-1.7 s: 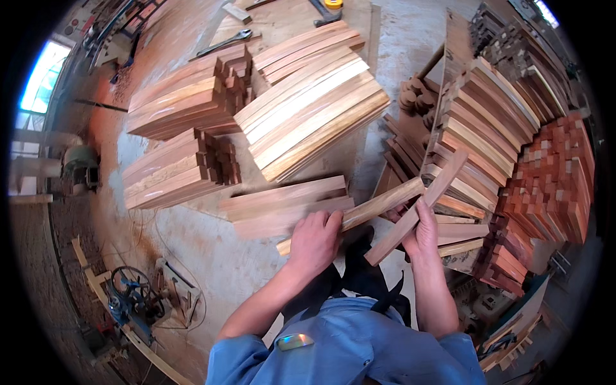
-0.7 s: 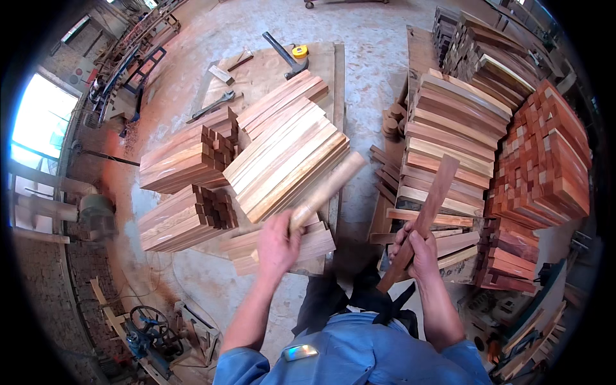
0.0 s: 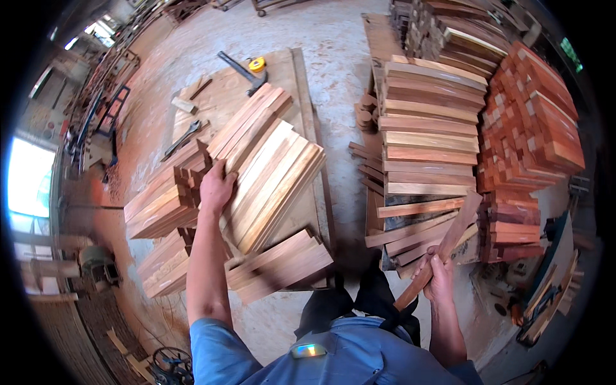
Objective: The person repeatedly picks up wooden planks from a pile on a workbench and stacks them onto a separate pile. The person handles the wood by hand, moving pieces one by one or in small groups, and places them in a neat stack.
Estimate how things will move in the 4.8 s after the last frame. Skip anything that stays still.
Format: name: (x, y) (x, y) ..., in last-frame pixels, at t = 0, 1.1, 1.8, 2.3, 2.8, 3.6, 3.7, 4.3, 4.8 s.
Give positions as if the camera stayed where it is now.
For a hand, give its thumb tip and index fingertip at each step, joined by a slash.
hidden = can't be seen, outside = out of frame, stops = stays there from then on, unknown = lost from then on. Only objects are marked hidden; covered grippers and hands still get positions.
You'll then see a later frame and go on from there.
dark brown wooden plank: (443, 250) (466, 265) (468, 260) (459, 249) (455, 254) (463, 253) stops
tan streaked wooden plank: (242, 151) (231, 161) stops
pale wooden plank: hidden (422, 145) (388, 154) (246, 160) (243, 165) stops
left hand: (234, 173)/(224, 161) (376, 140)/(370, 138) (372, 172)/(367, 154) (233, 187)/(222, 176) (287, 159)/(276, 134) (414, 156)/(415, 139) (408, 144)/(407, 125) (390, 141)/(384, 122) (395, 143)/(391, 119)
right hand: (434, 255)/(430, 251) (457, 269)/(456, 265) (462, 261)/(458, 258) (452, 252)/(447, 249) (446, 259)/(443, 255) (451, 261)/(451, 257) stops

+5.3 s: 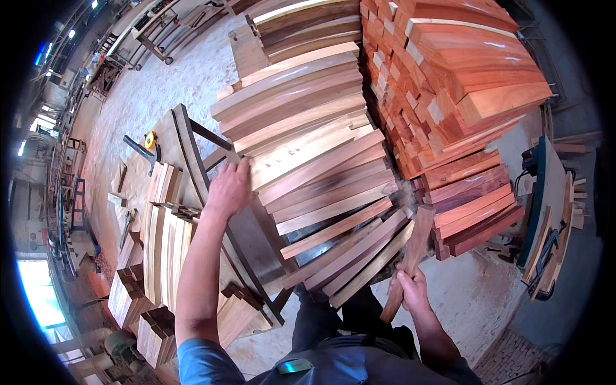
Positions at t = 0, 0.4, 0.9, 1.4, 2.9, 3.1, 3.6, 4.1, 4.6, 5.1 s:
dark brown wooden plank: (410, 264) (408, 258) (378, 263) (362, 269) (389, 244) (343, 224) (300, 243) (261, 273) (228, 272) (203, 274)
pale knotty wooden plank: (299, 155) (287, 165) (172, 252) (167, 261) stops
cream wooden plank: hidden hidden hidden (304, 144) (279, 155) (271, 184) (275, 243) (194, 264) (176, 260) (176, 266)
yellowish wooden plank: hidden hidden hidden (309, 153) (290, 166) (282, 195) (286, 246) (250, 268) (219, 273) (189, 274)
left hand: (253, 190)/(249, 162) (245, 204)/(238, 173) (175, 295)/(155, 279) (177, 286)/(158, 272) (228, 181)/(223, 174) (231, 230)/(222, 222) (270, 322)/(256, 315) (209, 309)/(194, 298) (178, 293)/(163, 285) (201, 312)/(185, 301)
right hand: (399, 273)/(398, 266) (393, 271)/(392, 265) (368, 274)/(368, 267) (351, 281)/(352, 277) (376, 251)/(372, 243) (338, 218)/(329, 214) (285, 252)/(273, 245) (247, 283)/(242, 273) (211, 277)/(220, 269) (190, 279)/(195, 269)

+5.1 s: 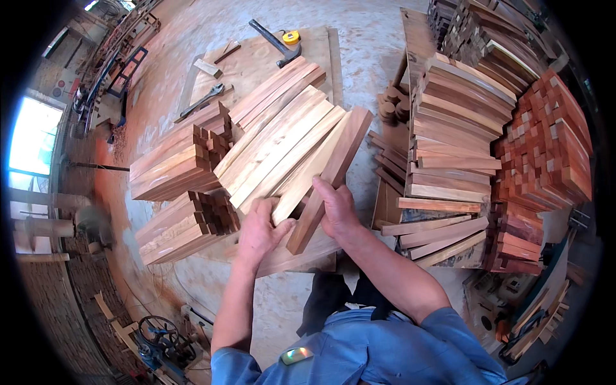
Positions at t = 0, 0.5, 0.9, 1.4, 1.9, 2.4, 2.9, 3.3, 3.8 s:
dark brown wooden plank: (330, 180) (336, 177) (398, 208) (444, 236) (455, 228) (442, 218) (448, 221) (454, 212) (435, 207)
pinkish wooden plank: (459, 164) (459, 164) (459, 164) (464, 163) (447, 197) (436, 203) (439, 213) (441, 207) (420, 201)
left hand: (291, 220)/(276, 199) (279, 204)/(265, 180) (304, 199)/(291, 170) (429, 174)/(432, 151) (423, 216)/(421, 220) (418, 238)/(412, 228) (425, 258)/(417, 232) (428, 268)/(422, 236) (397, 270)/(392, 237)
right hand: (316, 177)/(314, 172) (320, 178)/(319, 171) (388, 207)/(384, 202) (453, 230)/(441, 231) (464, 221)/(454, 219) (450, 209)/(443, 207) (453, 213)/(443, 206) (461, 211)/(440, 203) (446, 199)/(411, 199)

